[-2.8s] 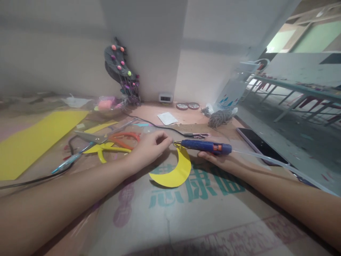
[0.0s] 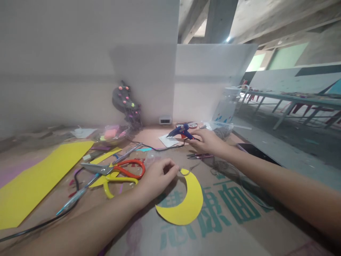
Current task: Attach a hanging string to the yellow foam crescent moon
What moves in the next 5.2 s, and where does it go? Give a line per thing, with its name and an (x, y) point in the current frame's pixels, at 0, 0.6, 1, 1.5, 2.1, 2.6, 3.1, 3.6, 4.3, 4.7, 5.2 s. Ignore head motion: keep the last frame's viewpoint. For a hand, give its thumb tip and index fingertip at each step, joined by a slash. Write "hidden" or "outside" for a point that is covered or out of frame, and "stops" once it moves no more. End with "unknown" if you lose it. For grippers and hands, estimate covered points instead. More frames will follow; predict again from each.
yellow foam crescent moon: (192, 205) (192, 205) (193, 210) (194, 212) (198, 219) (196, 204) (192, 189) (199, 189) stops
gray yarn string: (185, 174) (184, 173) (182, 175) (185, 174) (186, 176) (183, 168) (177, 162) (179, 164) (180, 162) stops
left hand: (179, 167)/(175, 175) (179, 167)/(176, 176) (181, 170)/(178, 179) (182, 172)/(178, 180) (184, 176)/(180, 184) (182, 168)/(179, 176) (175, 158)/(174, 166) (178, 161)/(178, 167) (179, 164)/(179, 167) (180, 167)/(180, 158) (179, 162)/(178, 163)
right hand: (188, 141)/(187, 137) (190, 174)/(185, 167) (186, 173)/(185, 175) (190, 167)/(189, 169) (189, 169)/(188, 171) (194, 162)/(187, 159) (190, 166)/(198, 175) (192, 161)/(199, 171) stops

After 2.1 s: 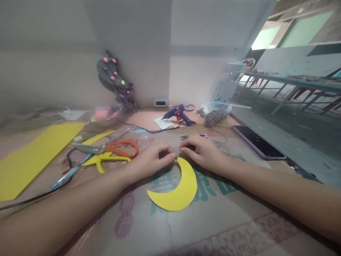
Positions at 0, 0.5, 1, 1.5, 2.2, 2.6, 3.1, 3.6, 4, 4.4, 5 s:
yellow foam crescent moon: (187, 191) (186, 178) (183, 166) (190, 166) (192, 165) (191, 165) (191, 165) (193, 174) (194, 176) (194, 176) (191, 175)
gray yarn string: (178, 155) (175, 147) (170, 142) (172, 143) (172, 142) (173, 141) (173, 140) (174, 145) stops
left hand: (176, 154)/(172, 162) (174, 147)/(171, 155) (167, 138)/(167, 146) (170, 141)/(171, 147) (171, 143)/(172, 147) (172, 146)/(172, 138) (171, 141)/(171, 143) (172, 143)/(170, 150) (174, 147)/(170, 154) (173, 147)/(169, 155) (172, 144)/(170, 153)
right hand: (182, 148)/(181, 150) (187, 142)/(180, 139) (183, 145)/(190, 154) (184, 141)/(191, 150) (184, 140)/(190, 150) (184, 140)/(191, 149) (184, 141)/(191, 149) (182, 148)/(185, 154) (181, 149)/(182, 154) (180, 152)/(181, 157) (180, 153)/(180, 157)

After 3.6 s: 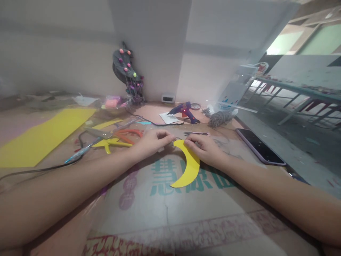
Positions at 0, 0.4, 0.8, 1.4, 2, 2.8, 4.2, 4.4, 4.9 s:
yellow foam crescent moon: (192, 167) (194, 169) (193, 169) (191, 168) (192, 160) (192, 164) (194, 168) (194, 169) (192, 174)
left hand: (176, 136)/(173, 143) (178, 140)/(173, 147) (177, 140)/(172, 147) (176, 137)/(173, 146) (177, 142)/(176, 136) (177, 141)/(175, 141) (178, 144)/(178, 144) (178, 145)/(178, 145) (178, 148)/(179, 148)
right hand: (185, 142)/(187, 149) (184, 142)/(184, 148) (183, 145)/(183, 151) (183, 146)/(182, 151) (186, 138)/(188, 146) (185, 140)/(185, 146) (186, 141)/(186, 147) (186, 142)/(185, 147) (186, 144)/(178, 138)

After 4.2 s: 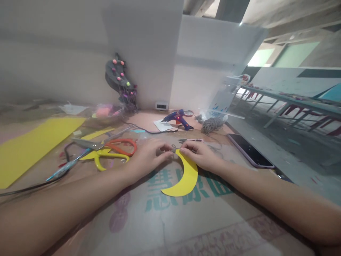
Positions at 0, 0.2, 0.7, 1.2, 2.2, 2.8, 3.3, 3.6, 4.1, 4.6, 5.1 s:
yellow foam crescent moon: (190, 176) (190, 178) (188, 184) (186, 186) (187, 168) (187, 171) (186, 175) (187, 175) (186, 166) (187, 166) (186, 170)
gray yarn string: (175, 148) (175, 148) (176, 151) (176, 153) (171, 144) (172, 145) (171, 148) (170, 147) (173, 140) (172, 141) (171, 143)
left hand: (173, 153)/(173, 152) (173, 154)/(173, 154) (173, 156)/(174, 157) (173, 158)/(174, 159) (169, 147)/(167, 150) (171, 146)/(171, 151) (171, 146)/(169, 154) (168, 141)/(168, 150) (160, 136)/(160, 146) (164, 137)/(160, 146) (170, 142)/(169, 148)
right hand: (181, 149)/(181, 155) (180, 150)/(180, 155) (181, 152)/(172, 146) (179, 152)/(176, 155) (182, 146)/(183, 152) (181, 147)/(185, 155) (180, 150)/(181, 156) (180, 150)/(180, 156) (183, 144)/(186, 152) stops

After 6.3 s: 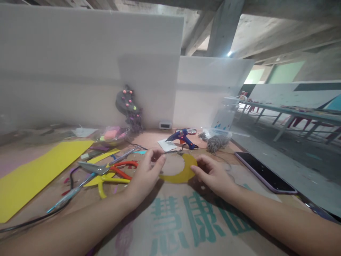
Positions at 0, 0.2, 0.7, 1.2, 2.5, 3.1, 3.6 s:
yellow foam crescent moon: (186, 171) (186, 165) (191, 161) (191, 159) (188, 151) (190, 155) (192, 152)
gray yarn string: (181, 153) (186, 161) (184, 171) (183, 172) (176, 170) (177, 176) (178, 177)
left hand: (166, 155)/(166, 157) (166, 157)/(165, 169) (169, 160)/(171, 175) (173, 164)/(170, 176) (170, 161)/(169, 171) (172, 164)/(170, 174) (172, 164)/(171, 173)
right hand: (190, 166)/(192, 168) (195, 168)/(196, 169) (197, 173)/(192, 177) (193, 172)/(190, 176) (194, 162)/(199, 167) (193, 155)/(192, 154) (193, 157)/(193, 161)

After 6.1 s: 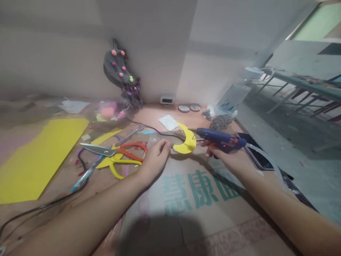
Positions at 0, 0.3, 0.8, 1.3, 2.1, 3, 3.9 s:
gray yarn string: (185, 145) (178, 151) (176, 151) stops

